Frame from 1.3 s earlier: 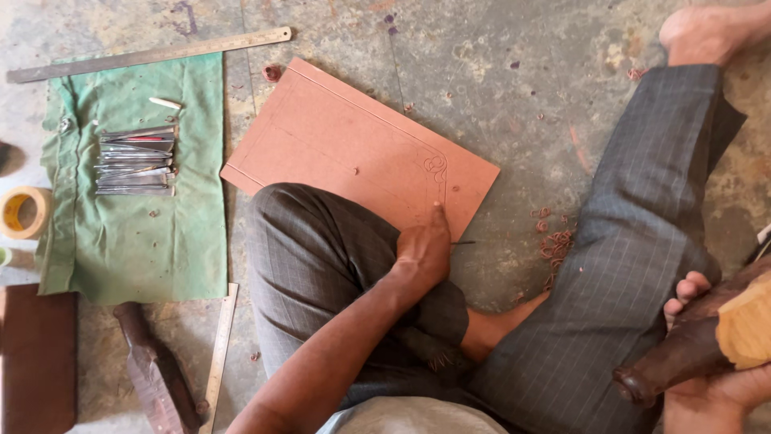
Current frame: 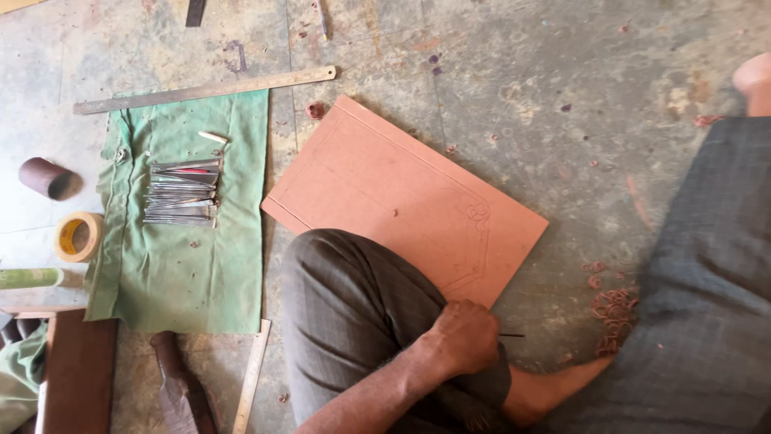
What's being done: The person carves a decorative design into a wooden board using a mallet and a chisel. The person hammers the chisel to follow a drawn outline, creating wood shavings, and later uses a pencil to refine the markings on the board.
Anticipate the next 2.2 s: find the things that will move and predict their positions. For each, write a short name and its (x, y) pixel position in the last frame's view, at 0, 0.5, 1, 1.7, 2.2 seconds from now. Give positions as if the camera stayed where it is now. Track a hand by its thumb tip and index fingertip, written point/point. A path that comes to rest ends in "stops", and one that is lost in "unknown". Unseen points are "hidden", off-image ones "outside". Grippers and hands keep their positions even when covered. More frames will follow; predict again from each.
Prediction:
thin metal chisel: (506, 335) (457, 230) (466, 219) (464, 175) (461, 181)
wooden mallet with yellow head: hidden hidden hidden outside (639, 294)
left hand: (486, 342)/(480, 335) (449, 250)/(443, 233) (453, 226)/(449, 230) (462, 194)/(457, 183) (457, 199)/(452, 189)

